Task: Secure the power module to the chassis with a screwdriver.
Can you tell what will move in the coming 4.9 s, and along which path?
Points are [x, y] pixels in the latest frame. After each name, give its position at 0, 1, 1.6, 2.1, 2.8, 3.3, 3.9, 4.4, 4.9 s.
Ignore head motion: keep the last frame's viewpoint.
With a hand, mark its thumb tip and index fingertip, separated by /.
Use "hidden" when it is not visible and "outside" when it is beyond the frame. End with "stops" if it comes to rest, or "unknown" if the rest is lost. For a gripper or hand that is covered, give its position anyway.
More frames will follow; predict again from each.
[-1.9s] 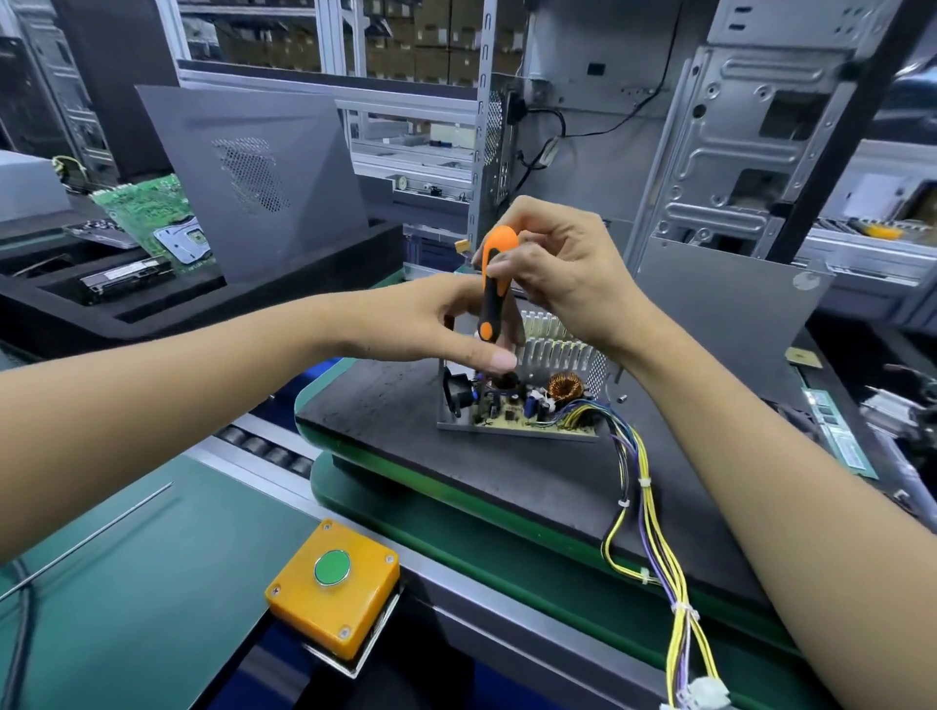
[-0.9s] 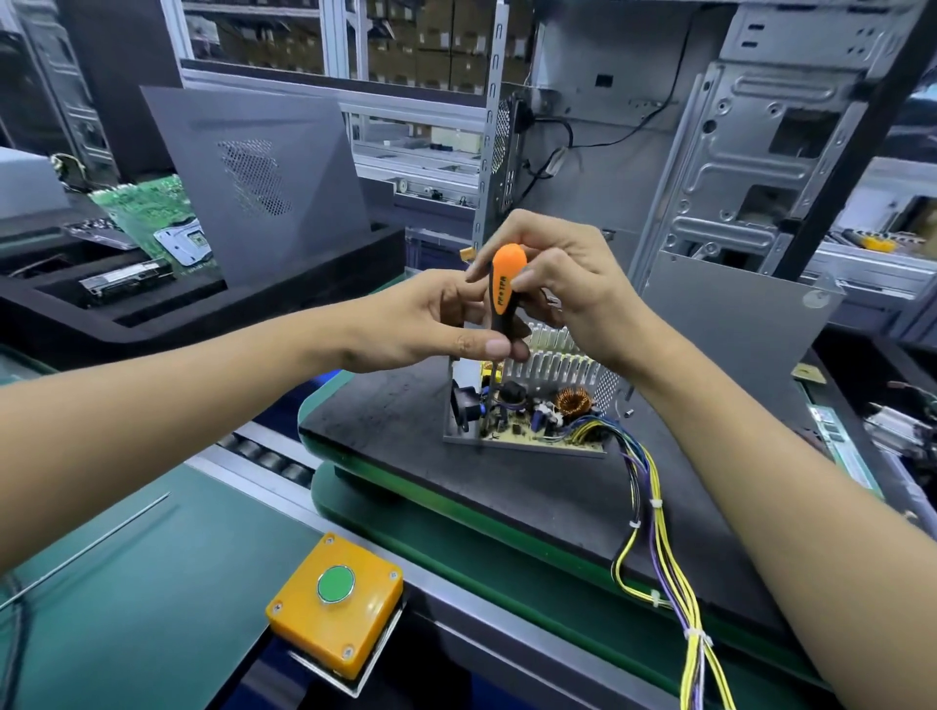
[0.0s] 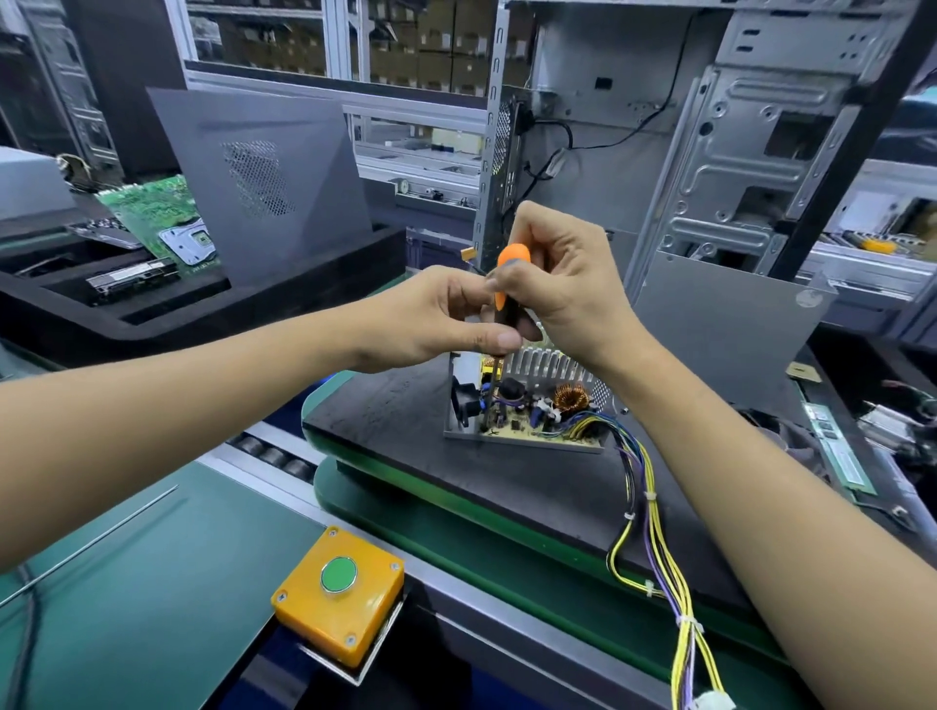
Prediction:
orange and black screwdriver: [504, 322] [501, 328] [495, 319] [491, 322] [490, 321] [489, 324] [499, 326] [487, 324] [631, 214]
left hand: [518, 343]/[533, 332] [508, 331]/[527, 332] [508, 332]/[520, 329] [506, 348]/[517, 333] [493, 332]/[507, 322] [506, 349]/[510, 334] [507, 342]/[514, 329] [511, 353]/[492, 343] [621, 297]/[634, 254]
right hand: [488, 274]/[526, 277] [509, 294]/[492, 269] [507, 295]/[491, 279] [495, 301]/[468, 268] [498, 294]/[476, 290] [497, 304]/[481, 291] [507, 306]/[491, 302] [494, 300]/[474, 278] [622, 189]/[620, 170]

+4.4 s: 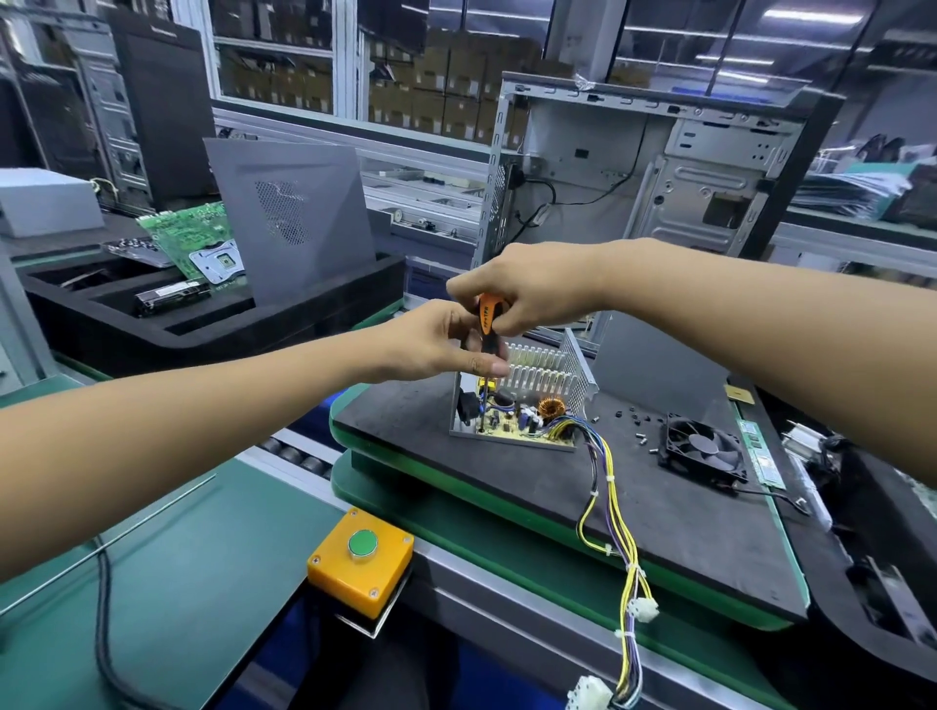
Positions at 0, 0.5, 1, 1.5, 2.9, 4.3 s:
orange and black screwdriver: [489, 345] [596, 272] [699, 340] [698, 343] [627, 243] [643, 248]
small metal screw: hidden hidden hidden hidden [583, 328] [556, 287]
left hand: [507, 368]/[491, 361] [590, 329]/[600, 298] [621, 420]/[628, 409] [609, 406]/[617, 406] [576, 332]/[575, 335] [553, 288]/[555, 296]
right hand: [495, 327]/[482, 311] [590, 255]/[589, 241] [703, 325]/[708, 314] [704, 327]/[707, 318] [639, 218]/[637, 209] [662, 233]/[675, 228]

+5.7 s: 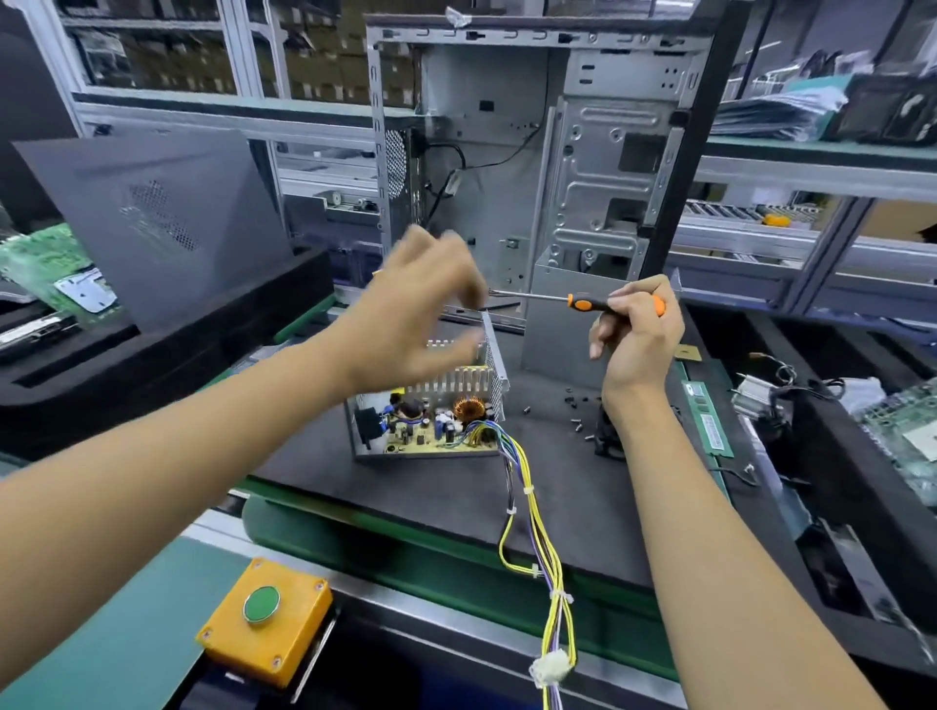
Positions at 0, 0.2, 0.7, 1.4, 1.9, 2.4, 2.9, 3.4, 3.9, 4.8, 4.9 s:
orange and black screwdriver: [589, 305] [590, 305] [593, 303] [601, 300] [594, 276] [509, 292] [496, 328] [492, 341] [492, 346] stops
multicolored wire bundle with white connectors: [543, 547] [543, 547] [372, 333] [456, 315] [459, 333] stops
small metal screw: [492, 291] [490, 291] [495, 290] [500, 298] [489, 316] hidden hidden hidden hidden hidden hidden
left hand: [480, 324]/[473, 306] [466, 504]/[564, 509] [487, 372]/[484, 362] [472, 335]/[460, 295] [473, 323]/[487, 328] [474, 322]/[483, 328] [490, 336]/[497, 327] [490, 343]/[491, 331] stops
right hand: [612, 303]/[616, 307] [614, 306]/[619, 309] [618, 305]/[623, 308] [623, 297]/[627, 299] [611, 261]/[611, 268] [497, 243]/[505, 247] [473, 297]/[483, 292] [470, 309]/[478, 307] [468, 313]/[479, 320] stops

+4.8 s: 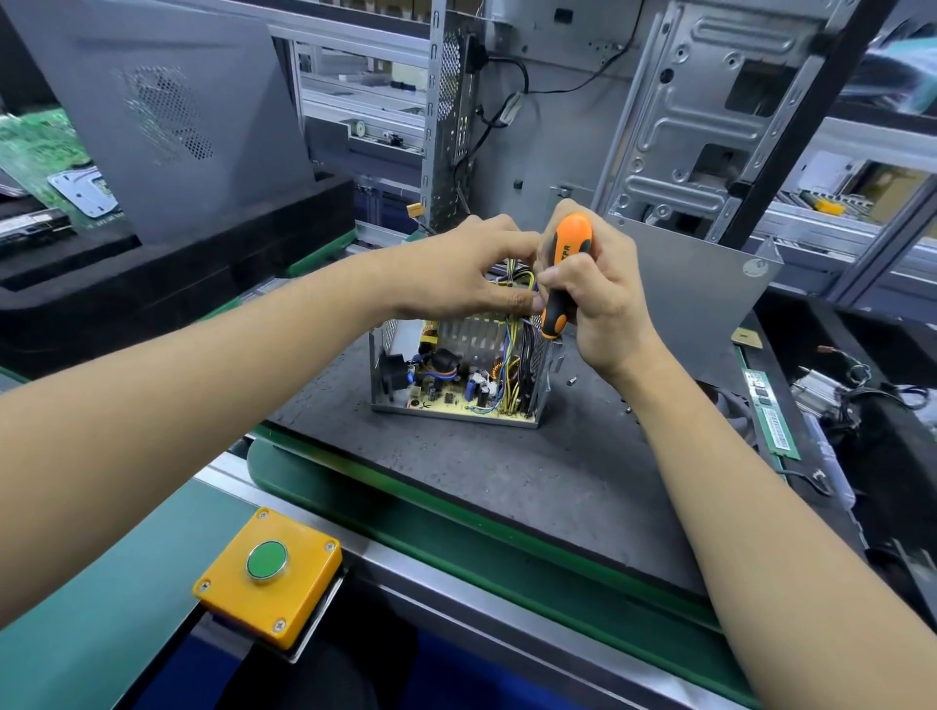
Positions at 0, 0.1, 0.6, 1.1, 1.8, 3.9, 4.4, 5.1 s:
orange and black screwdriver: [556, 306] [556, 307] [552, 310] [550, 311] [562, 308] hidden [614, 269] [562, 307]
multicolored wire bundle with white connectors: [511, 285] [511, 285] [512, 281] [510, 283] [513, 285] [512, 319] stops
left hand: [552, 303]/[545, 291] [555, 304]/[553, 291] [555, 302]/[563, 291] [562, 304]/[563, 295] [552, 305]/[557, 297] [526, 380]/[517, 364] [538, 362]/[537, 354] [533, 358]/[540, 351]

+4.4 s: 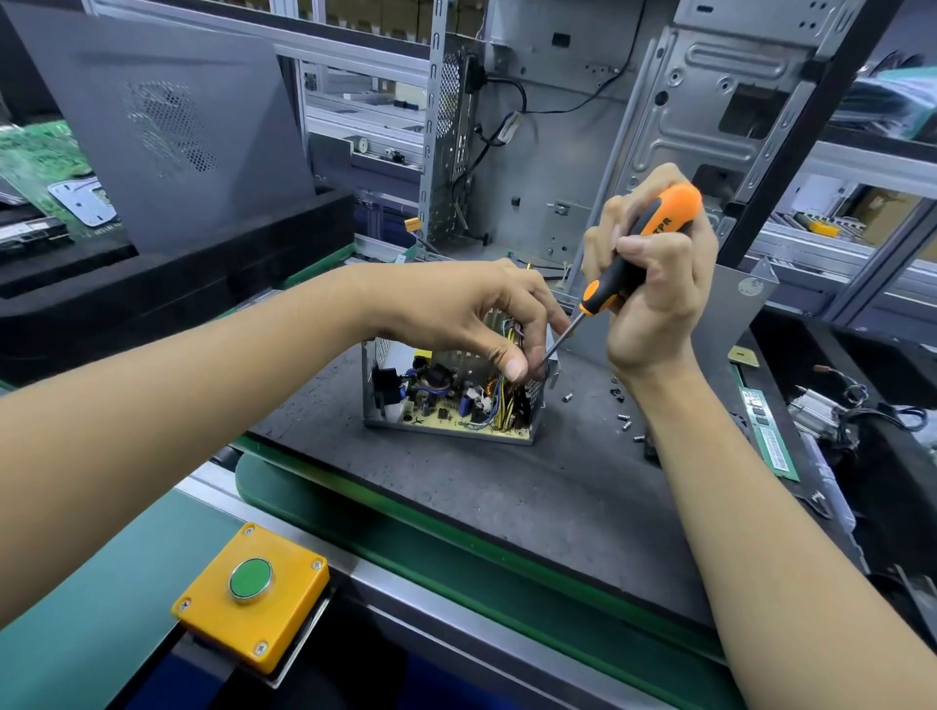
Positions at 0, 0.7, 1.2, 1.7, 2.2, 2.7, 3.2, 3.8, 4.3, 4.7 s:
orange and black screwdriver: [609, 285] [557, 322] [551, 332] [551, 333] [551, 337] [550, 347] [548, 347] [547, 348] [546, 346] [549, 335]
right hand: [612, 230]/[626, 223] [538, 277]/[552, 274] [532, 285]/[537, 283] [532, 286]/[539, 287] [532, 290]/[550, 286] [530, 305]/[542, 288] [530, 305]/[547, 294] [532, 308]/[543, 295] [529, 304]/[531, 303] [550, 268]/[508, 245]

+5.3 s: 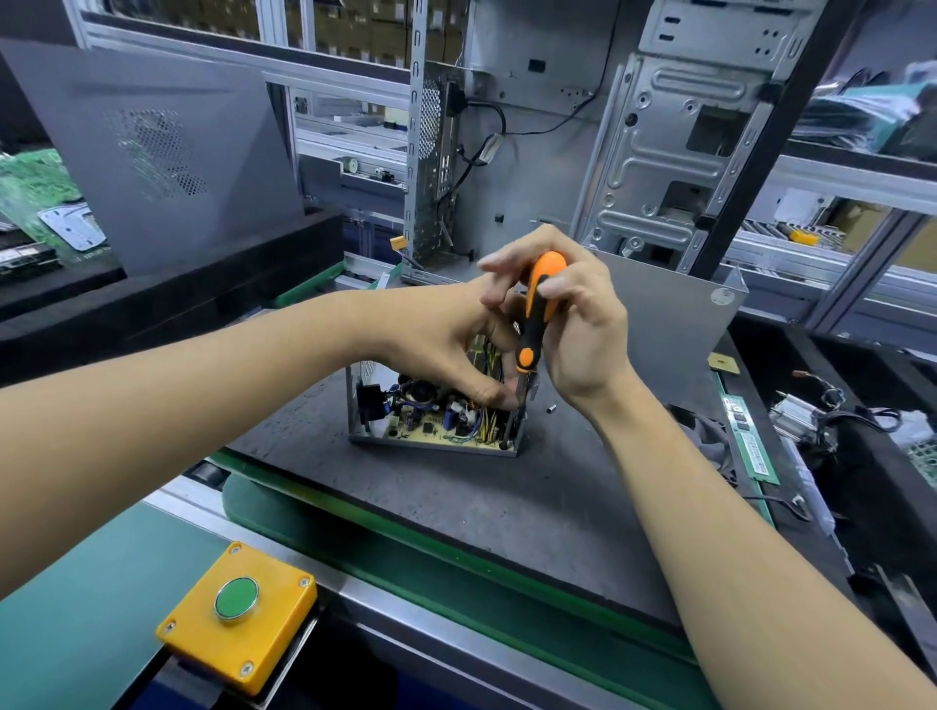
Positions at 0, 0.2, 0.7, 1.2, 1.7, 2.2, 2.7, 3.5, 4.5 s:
orange and black screwdriver: [529, 345] [531, 347] [528, 349] [573, 315] [571, 310] [561, 317] [539, 337] [557, 327] [550, 329]
multicolored wire bundle with white connectors: [485, 351] [486, 354] [486, 356] [487, 368] [487, 363] [491, 366] [486, 360] [484, 372] [483, 373]
left hand: [516, 399]/[517, 388] [518, 402]/[516, 389] [518, 402]/[516, 389] [501, 442]/[515, 412] [507, 431]/[503, 407] [508, 429]/[515, 405] [522, 409]/[523, 403] [496, 447]/[518, 416] [501, 442]/[508, 421]
right hand: [529, 286]/[483, 262] [538, 290]/[491, 285] [523, 290]/[513, 286] [590, 243]/[587, 247] [592, 235]/[589, 242] [577, 244]/[577, 245] [536, 276]/[537, 270] [560, 253]/[562, 257] [556, 256]/[559, 257]

